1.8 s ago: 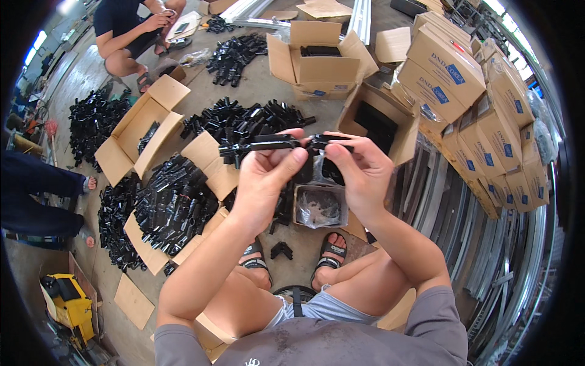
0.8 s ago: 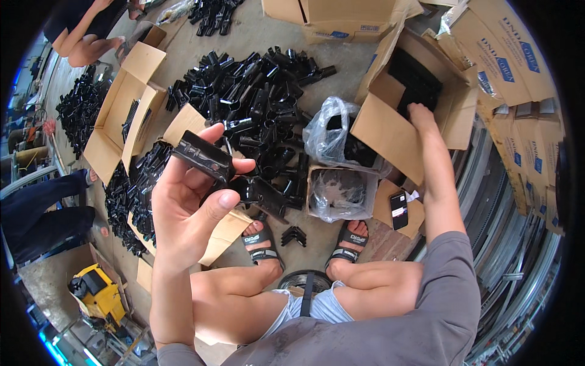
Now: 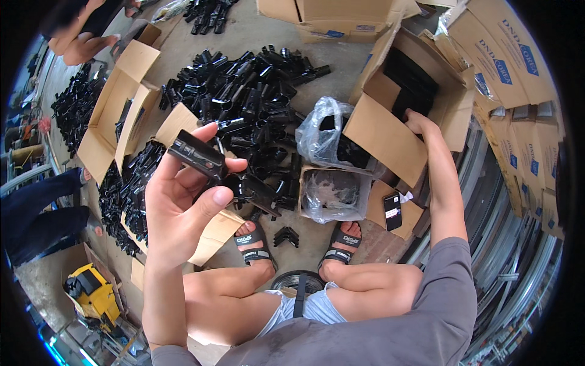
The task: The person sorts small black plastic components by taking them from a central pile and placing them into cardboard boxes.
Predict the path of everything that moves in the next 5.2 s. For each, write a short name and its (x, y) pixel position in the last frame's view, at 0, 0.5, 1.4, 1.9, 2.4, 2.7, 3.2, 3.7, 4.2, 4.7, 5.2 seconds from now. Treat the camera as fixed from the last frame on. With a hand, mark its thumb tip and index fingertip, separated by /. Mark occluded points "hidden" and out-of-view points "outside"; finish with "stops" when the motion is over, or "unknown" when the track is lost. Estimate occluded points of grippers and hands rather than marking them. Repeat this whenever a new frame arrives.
black pipe joint assembly: (224, 174) (242, 170) (240, 171) (254, 209) (262, 257) (264, 253) (288, 278) (299, 331) (257, 329) (168, 291) (150, 262)
black pipe joint half-shell: hidden hidden (407, 110) (392, 206) (390, 206) (388, 207) (386, 207) (332, 332) (279, 340) hidden hidden
black pipe joint half-shell: hidden hidden (403, 111) (386, 207) (373, 200) (368, 201) (366, 223) (366, 223) (366, 223) (366, 223) hidden
left hand: (236, 190)/(210, 128) (248, 185)/(223, 125) (247, 184)/(224, 127) (249, 218)/(237, 154) (267, 276)/(252, 207) (274, 272)/(264, 205) (291, 294)/(306, 237) (303, 355)/(306, 314) outside/(265, 345) (188, 303)/(144, 275) (181, 286)/(149, 255)
right hand: (404, 127)/(408, 117) (403, 131)/(405, 120) (411, 122)/(418, 113) (379, 211)/(390, 207) (366, 205)/(375, 202) (364, 208)/(374, 201) (379, 217)/(389, 209) (315, 342)/(331, 319) (292, 323)/(288, 311) (345, 195)/(345, 187) (350, 144)/(358, 138)

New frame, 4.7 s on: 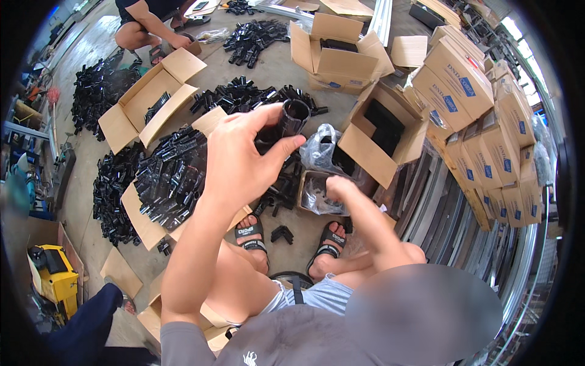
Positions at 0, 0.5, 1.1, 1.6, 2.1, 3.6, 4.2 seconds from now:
black pipe joint assembly: (291, 126) (270, 123) (281, 125) (289, 134) (300, 150) (311, 143) (311, 147)
small dark bolt: hidden hidden hidden (323, 119) (319, 144) hidden hidden
left hand: (294, 140)/(284, 112) (284, 141)/(280, 113) (285, 139)/(281, 114) (294, 145)/(292, 119) (300, 153)/(303, 123) (318, 156)/(307, 129) (320, 160)/(311, 136)
right hand: (334, 194)/(333, 191) (335, 164)/(341, 162) (335, 157)/(343, 152) (329, 125)/(331, 121) (329, 144)/(335, 137) (333, 145)/(332, 144) (333, 147)/(334, 142)

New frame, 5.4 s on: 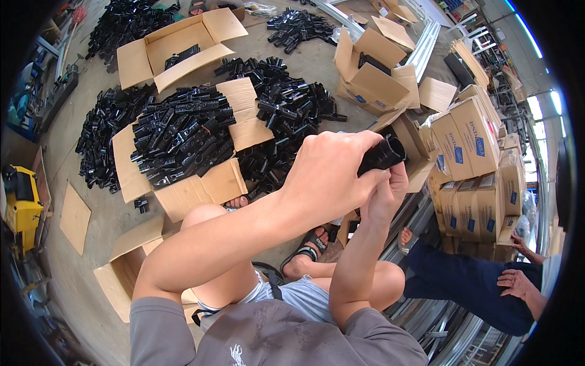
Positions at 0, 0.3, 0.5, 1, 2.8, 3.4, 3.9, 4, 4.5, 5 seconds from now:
black pipe joint assembly: (378, 156) (376, 156) (375, 156) (375, 155) (321, 149) (328, 153) (339, 162) (330, 157) (348, 150) (338, 140)
left hand: (382, 171)/(379, 147) (377, 172)/(373, 148) (374, 172)/(371, 146) (365, 173)/(365, 145) (310, 113)/(322, 128) (323, 120)/(331, 128) (336, 128)/(339, 133) (326, 123)/(333, 126) (361, 139)/(351, 133) (336, 121)/(333, 131)
right hand: (383, 165)/(385, 147) (384, 163)/(386, 153) (381, 163)/(383, 153) (375, 166)/(371, 151) (325, 190)/(322, 191) (326, 199)/(328, 201) (323, 200)/(324, 202) (319, 196)/(318, 196) (317, 197)/(315, 196) (373, 146)/(370, 138)

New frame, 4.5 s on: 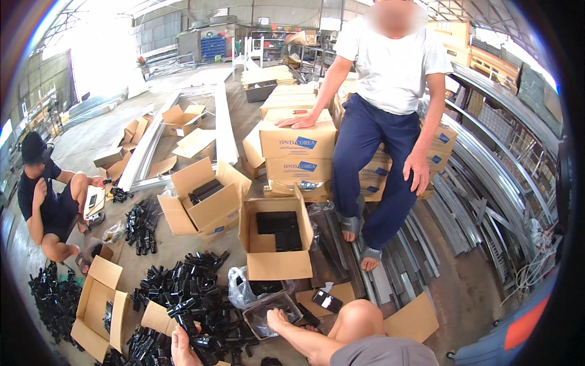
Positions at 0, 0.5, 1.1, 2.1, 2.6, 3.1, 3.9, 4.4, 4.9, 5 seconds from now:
black pipe joint assembly: (190, 331) (186, 326) (178, 321) (175, 323) (171, 321) (173, 325) (170, 319) (184, 320) (217, 314) (211, 316)
left hand: (182, 325)/(187, 316) (172, 322)/(182, 323) (175, 323)/(174, 322) (176, 323)/(170, 323) (174, 325)/(168, 324) (172, 327)/(171, 328) (171, 326)/(171, 326) (184, 324)/(181, 321) (221, 332)/(221, 323) (218, 335)/(216, 326)
right hand: (272, 316)/(272, 316) (209, 301)/(204, 297) (190, 322)/(187, 315) (184, 323)/(185, 318) (181, 324)/(183, 318) (182, 327)/(183, 319) (182, 326)/(183, 319) (193, 320)/(200, 320) (215, 291)/(223, 308) (211, 295)/(220, 311)

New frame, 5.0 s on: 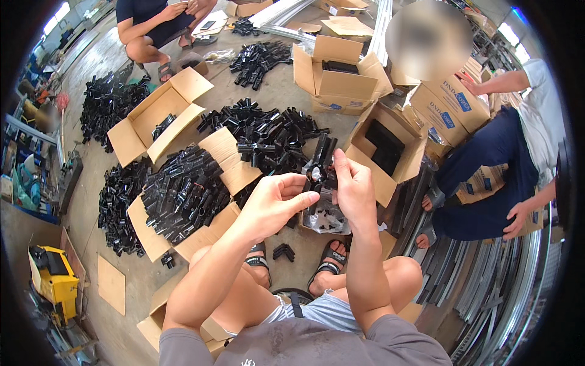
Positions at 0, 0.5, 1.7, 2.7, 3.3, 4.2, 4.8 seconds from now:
black pipe joint assembly: (320, 171) (327, 169) (291, 157) (292, 168) (295, 165) (276, 161) (268, 131)
left hand: (319, 196)/(315, 185) (325, 197)/(319, 175) (287, 178)/(279, 159) (284, 184)/(279, 165) (286, 181)/(280, 163) (275, 177)/(266, 161) (261, 147)/(255, 146)
right hand: (338, 151)/(327, 173) (348, 149)/(336, 171) (339, 188)/(341, 183) (346, 187)/(349, 182) (342, 148)/(340, 139) (283, 162)/(281, 149) (289, 137)/(294, 112)

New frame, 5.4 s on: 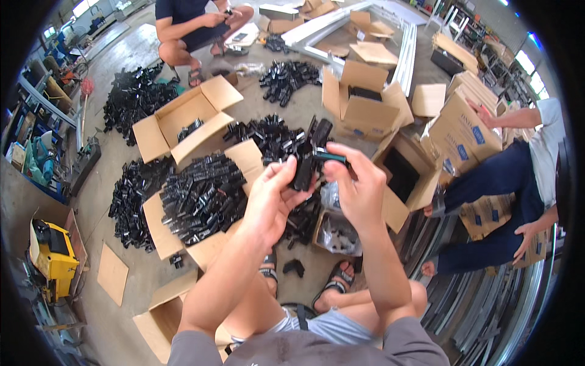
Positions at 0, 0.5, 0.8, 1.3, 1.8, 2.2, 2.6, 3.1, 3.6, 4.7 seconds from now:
black pipe joint assembly: (311, 154) (307, 152) (310, 156) (316, 164) (315, 154) (314, 147) (313, 146) (306, 151) (298, 154) (301, 158)
left hand: (289, 159)/(294, 167) (287, 162)/(292, 172) (288, 164)/(293, 171) (300, 171)/(304, 179) (291, 170)/(308, 168) (289, 165)/(305, 162) (296, 163)/(310, 160) (295, 165)/(310, 160) (288, 166)/(295, 166) (298, 177)/(294, 173)
right hand: (329, 162)/(332, 149) (334, 160)/(325, 147) (329, 161)/(321, 148) (329, 159)/(330, 139) (348, 225)/(347, 227) (338, 233)/(336, 234) (334, 234)/(332, 234) (333, 239)/(330, 234) (335, 232)/(336, 230) (319, 175)/(322, 172)

